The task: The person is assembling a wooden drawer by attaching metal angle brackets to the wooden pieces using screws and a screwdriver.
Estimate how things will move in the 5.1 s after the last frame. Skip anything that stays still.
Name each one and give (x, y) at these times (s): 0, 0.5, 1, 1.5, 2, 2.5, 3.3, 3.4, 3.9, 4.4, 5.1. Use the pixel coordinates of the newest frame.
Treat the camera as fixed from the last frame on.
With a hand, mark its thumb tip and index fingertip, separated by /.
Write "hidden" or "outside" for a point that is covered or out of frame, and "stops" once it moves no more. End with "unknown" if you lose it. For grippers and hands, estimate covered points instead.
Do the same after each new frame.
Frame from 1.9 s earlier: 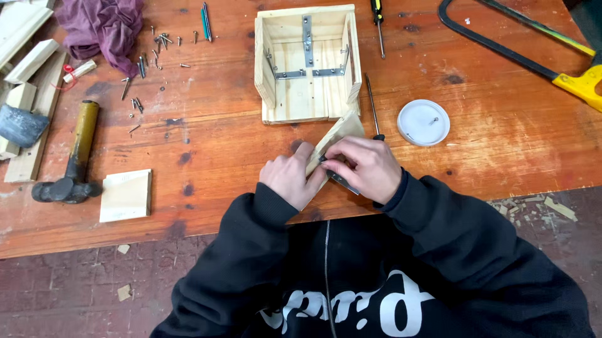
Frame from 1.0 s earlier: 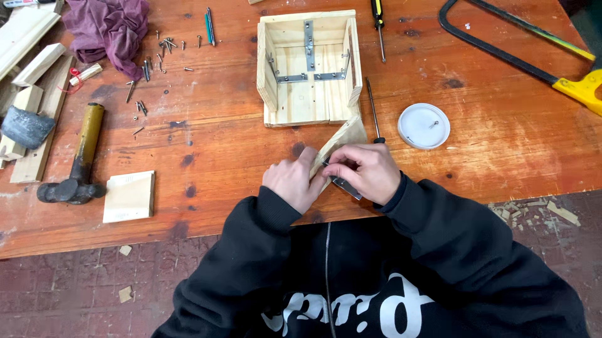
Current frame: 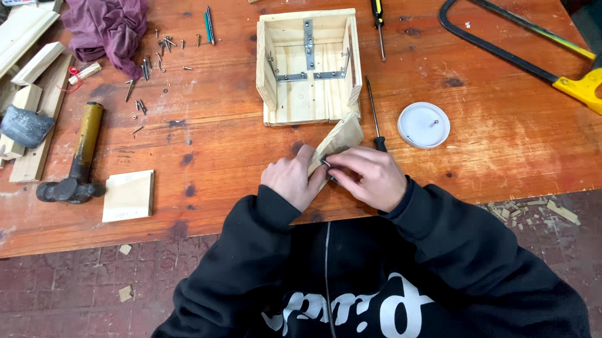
wooden panel with metal bracket: (335, 143) (335, 144) (306, 125) (302, 121) stops
black and green screwdriver: (378, 137) (378, 137) (381, 140) (435, 167) (391, 179) (389, 180) (390, 181) (390, 181) (388, 182) (389, 175) (385, 177)
small metal screw: (325, 162) (325, 163) (300, 147) (296, 143) (296, 138) stops
left hand: (324, 170)/(312, 159) (326, 170)/(311, 160) (298, 154)/(282, 149) (294, 147)/(277, 142) stops
right hand: (333, 167)/(326, 164) (331, 167)/(341, 166) (375, 163)/(382, 136) (439, 179)/(437, 162) (393, 186)/(389, 173) (389, 185)/(386, 174) (388, 187)/(388, 174) (389, 187)/(387, 175) (391, 185)/(392, 174) (393, 179)/(395, 174) (391, 176)/(392, 174)

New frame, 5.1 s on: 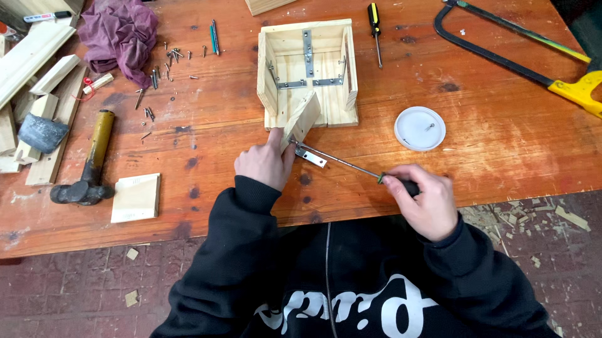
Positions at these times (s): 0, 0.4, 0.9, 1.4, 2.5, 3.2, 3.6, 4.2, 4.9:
right hand: (387, 178)/(388, 176) (385, 184)/(392, 178) (385, 185)/(394, 179) (383, 191)/(387, 179) (381, 186)/(378, 181) (384, 188)/(379, 188) (387, 181)/(391, 174) (380, 185)/(385, 177) (381, 189)/(371, 184)

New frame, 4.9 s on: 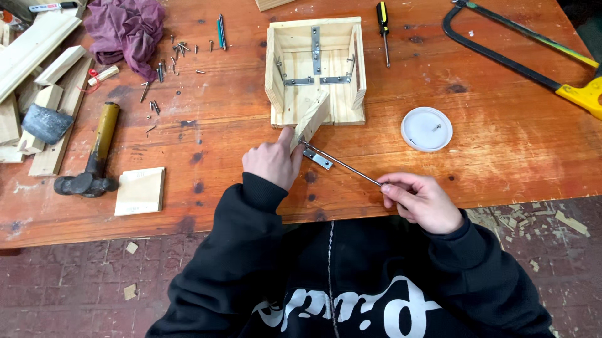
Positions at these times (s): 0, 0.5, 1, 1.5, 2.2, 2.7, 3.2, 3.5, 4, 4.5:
wooden panel with metal bracket: (310, 121) (304, 122) (311, 143) (320, 137) (350, 128) (363, 129) (327, 172) (313, 191) (314, 176) (315, 171)
black and green screwdriver: (382, 185) (431, 164) (410, 155) (392, 147) stops
wooden drawer box with brackets: (315, 73) (315, 73) (315, 73) (315, 73) (315, 73) (316, 74) (317, 84) (317, 107) (320, 127) (318, 126)
small metal screw: (302, 141) (294, 140) (300, 145) (315, 140) hidden hidden hidden hidden hidden hidden
left hand: (300, 148)/(288, 140) (296, 147)/(281, 133) (302, 152)/(298, 144) (311, 150)/(313, 141) (353, 179)/(346, 145) (348, 147)/(330, 115) (346, 165)/(332, 128) (348, 196)/(337, 154) (354, 221)/(338, 183) (346, 210)/(333, 191)
right hand: (387, 188)/(376, 183) (434, 172)/(428, 158) (409, 164)/(412, 149) (378, 176)/(379, 168) (365, 167)/(367, 130) (370, 159)/(379, 131) (348, 197)/(343, 169) (342, 201)/(326, 184) (335, 180)/(314, 170) (332, 178)/(317, 166)

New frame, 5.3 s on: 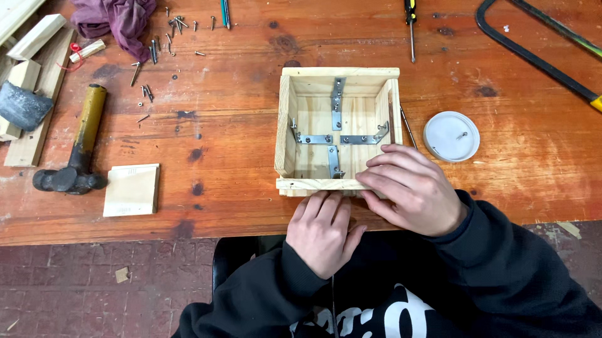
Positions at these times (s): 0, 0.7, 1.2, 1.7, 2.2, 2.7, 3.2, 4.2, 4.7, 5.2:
wooden panel with metal bracket: (339, 186) (338, 184) (340, 184) (341, 183) (347, 181) (356, 189) (351, 188) (346, 201) (351, 214) (347, 215)
wooden drawer box with brackets: (338, 131) (337, 131) (338, 132) (339, 131) (342, 130) (344, 132) (345, 134) (345, 144) (351, 154) (346, 155)
left hand: (362, 225)/(347, 200) (365, 222)/(345, 205) (363, 224)/(346, 203) (364, 223)/(346, 201) (329, 216)/(324, 207) (257, 166)/(279, 144) (316, 154)/(277, 109) (289, 161)/(275, 128) (304, 182)/(281, 135) (303, 186)/(293, 144)
right hand: (360, 189)/(359, 180) (343, 187)/(338, 174) (353, 187)/(354, 177) (351, 187)/(352, 175) (434, 166)/(433, 136) (451, 166)/(419, 140) (375, 207)/(411, 151) (376, 206)/(400, 173) (374, 216)/(390, 195) (346, 216)/(349, 205)

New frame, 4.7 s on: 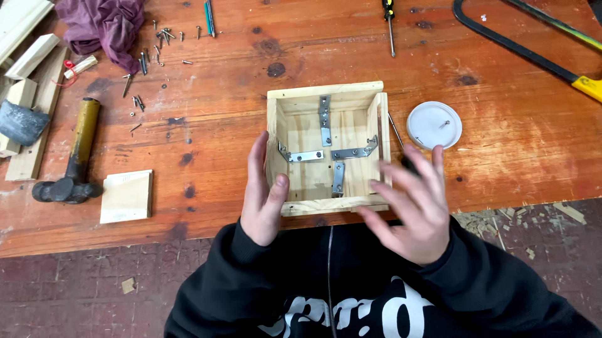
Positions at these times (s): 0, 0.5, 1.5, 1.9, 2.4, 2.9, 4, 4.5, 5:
wooden panel with metal bracket: (334, 205) (330, 207) (338, 203) (338, 203) (293, 196) (288, 194) (274, 160) (279, 163) (279, 163)
wooden drawer box with brackets: (329, 147) (325, 148) (326, 147) (328, 150) (324, 152) (321, 151) (333, 152) (338, 159) (338, 159)
left hand: (285, 176)/(263, 134) (283, 180)/(274, 141) (272, 187)/(260, 149) (258, 205)/(245, 165) (229, 185)/(225, 152) (228, 181)/(223, 150) (248, 148)/(261, 125) (247, 154)/(253, 132) (253, 153)/(256, 142)
right hand: (356, 206)/(369, 184) (330, 208)/(332, 197) (377, 203)/(388, 150) (442, 180)/(409, 162) (415, 185)/(399, 190) (420, 150)/(413, 130) (434, 181)/(417, 162) (451, 129)/(455, 122) (422, 141)/(413, 141)

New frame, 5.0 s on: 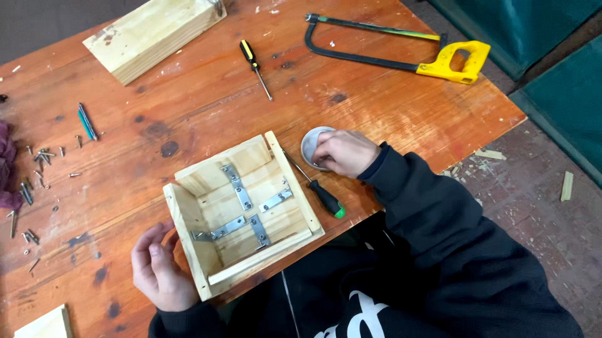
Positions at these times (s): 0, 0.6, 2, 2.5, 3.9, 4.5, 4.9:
small metal screw: hidden (277, 163) hidden hidden hidden (238, 220) (238, 222)
left hand: (154, 246)/(158, 231) (174, 241)/(173, 231) (179, 243)/(179, 232) (178, 243)/(173, 228) (182, 244)/(179, 230) (185, 250)/(182, 239) (190, 261)/(184, 236)
right hand: (320, 161)/(315, 164) (276, 169)/(271, 158) (236, 220)/(235, 221) (238, 220)/(238, 223) (242, 223)/(238, 222) (243, 221)/(241, 221) (244, 218)/(238, 222)

